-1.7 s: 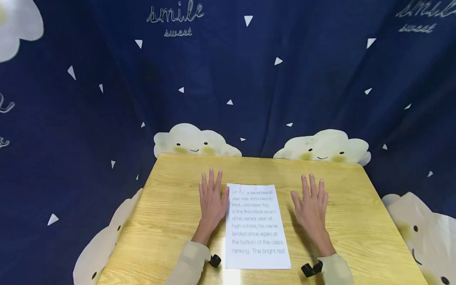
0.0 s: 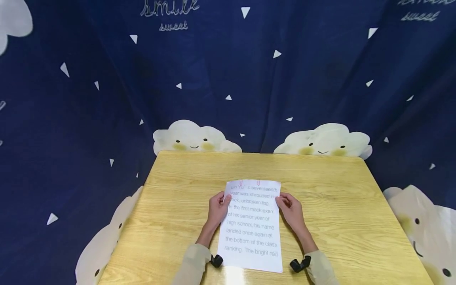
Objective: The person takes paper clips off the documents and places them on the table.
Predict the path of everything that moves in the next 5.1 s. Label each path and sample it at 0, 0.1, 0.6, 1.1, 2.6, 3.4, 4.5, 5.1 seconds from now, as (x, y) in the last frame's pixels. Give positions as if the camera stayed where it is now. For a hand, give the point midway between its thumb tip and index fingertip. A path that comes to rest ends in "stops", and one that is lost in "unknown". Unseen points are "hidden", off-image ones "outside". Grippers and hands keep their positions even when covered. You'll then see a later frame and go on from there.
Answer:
white printed documents: (252, 224) (253, 224) (255, 224) (256, 224) (258, 229) stops
pink paper clip: (241, 183) (241, 184) (240, 182) (244, 179) (248, 183) stops
left hand: (233, 197) (234, 197) (237, 197) (241, 195) (243, 197) stops
right hand: (278, 196) (278, 197) (279, 195) (280, 182) (267, 186) (270, 184) stops

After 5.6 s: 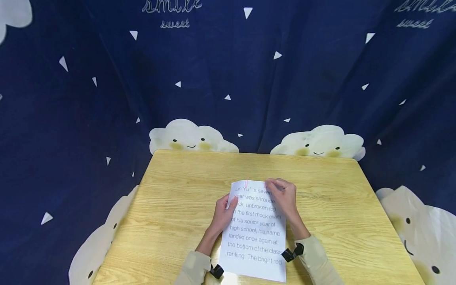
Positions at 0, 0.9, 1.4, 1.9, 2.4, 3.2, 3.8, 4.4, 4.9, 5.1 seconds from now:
pink paper clip: (247, 184) (242, 186) stops
left hand: (242, 196) (237, 198) stops
right hand: (269, 182) (273, 178) (277, 176) (285, 183) (286, 193) (286, 194) (287, 193) (291, 189) (282, 180) (275, 182)

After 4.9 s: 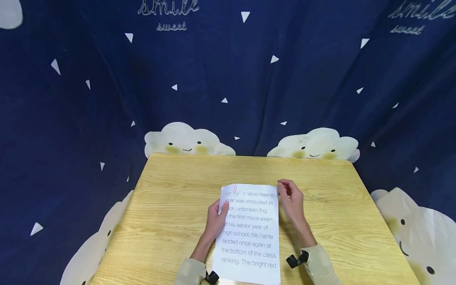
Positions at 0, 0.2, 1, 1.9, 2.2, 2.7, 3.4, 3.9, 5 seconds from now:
right hand: (280, 183) (273, 186) (252, 187) (243, 188) (243, 188) (243, 188) (245, 189) (251, 184) (267, 180)

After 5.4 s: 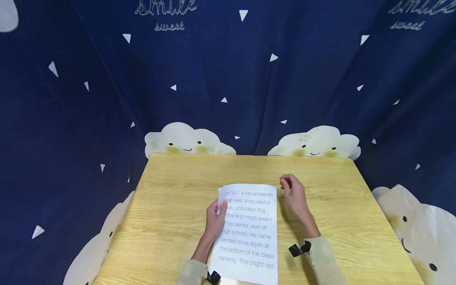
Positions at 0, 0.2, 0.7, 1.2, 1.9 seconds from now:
right hand: (283, 179) (290, 184) (299, 193) (298, 193) (283, 202)

